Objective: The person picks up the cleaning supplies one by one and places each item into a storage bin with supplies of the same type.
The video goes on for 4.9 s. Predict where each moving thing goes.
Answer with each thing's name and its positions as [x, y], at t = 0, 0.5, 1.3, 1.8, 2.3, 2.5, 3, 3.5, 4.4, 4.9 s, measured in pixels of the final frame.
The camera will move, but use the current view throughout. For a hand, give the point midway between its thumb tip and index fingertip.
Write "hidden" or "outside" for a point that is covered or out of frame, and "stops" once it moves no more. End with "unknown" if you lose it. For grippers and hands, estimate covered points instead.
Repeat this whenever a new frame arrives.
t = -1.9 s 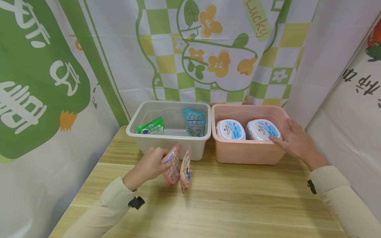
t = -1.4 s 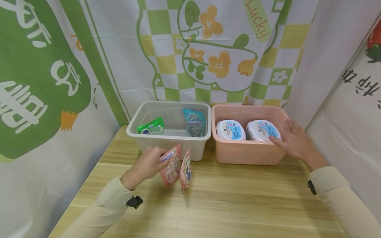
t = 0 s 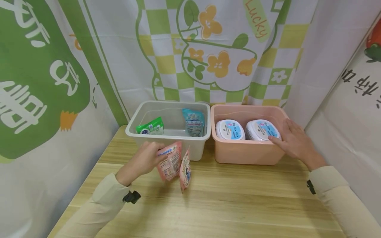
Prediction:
pink pouch with blue lettering: [170, 162] [169, 159] [168, 154] [167, 147] [167, 141] [167, 137] [169, 126] [171, 116] [170, 108] [169, 113]
left hand: [163, 155] [164, 149] [161, 146] [159, 140] [158, 133] [159, 128] [162, 116] [164, 105] [163, 97] [162, 103]

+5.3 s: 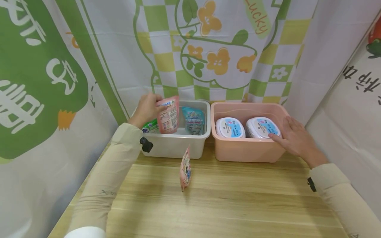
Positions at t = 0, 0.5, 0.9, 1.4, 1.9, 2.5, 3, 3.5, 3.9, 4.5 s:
pink pouch with blue lettering: [168, 116] [169, 119] [170, 122] [172, 124] [172, 125] [173, 126] [173, 127] [173, 127] [170, 127] [170, 127]
left hand: [162, 106] [162, 112] [164, 116] [166, 120] [167, 122] [167, 123] [165, 126] [164, 125] [159, 122] [161, 124]

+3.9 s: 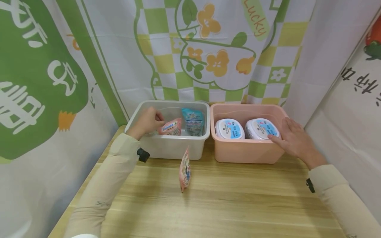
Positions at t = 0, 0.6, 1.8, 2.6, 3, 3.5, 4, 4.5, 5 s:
pink pouch with illustrated figure: [185, 171] [185, 171] [185, 171] [185, 170] [185, 170] [185, 169] [183, 169] [182, 164] [183, 153]
left hand: [159, 123] [161, 125] [175, 152] [181, 166] [177, 169] [175, 166] [173, 159] [171, 153] [171, 142]

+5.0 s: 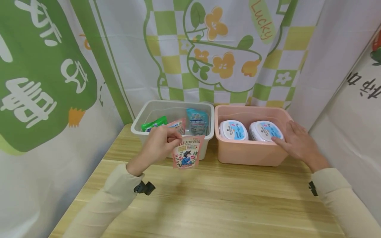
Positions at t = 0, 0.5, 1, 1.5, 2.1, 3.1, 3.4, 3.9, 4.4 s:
pink pouch with illustrated figure: [187, 152] [187, 137] [189, 123] [188, 114] [189, 107] [193, 111] [193, 115] [193, 121] [195, 125]
left hand: [177, 140] [175, 125] [178, 110] [177, 99] [178, 94] [182, 99] [182, 103] [184, 110] [186, 117]

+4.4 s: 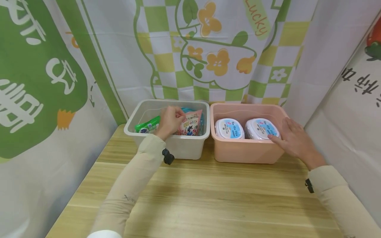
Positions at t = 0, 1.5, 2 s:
left hand: [180, 116] [182, 125] [179, 128]

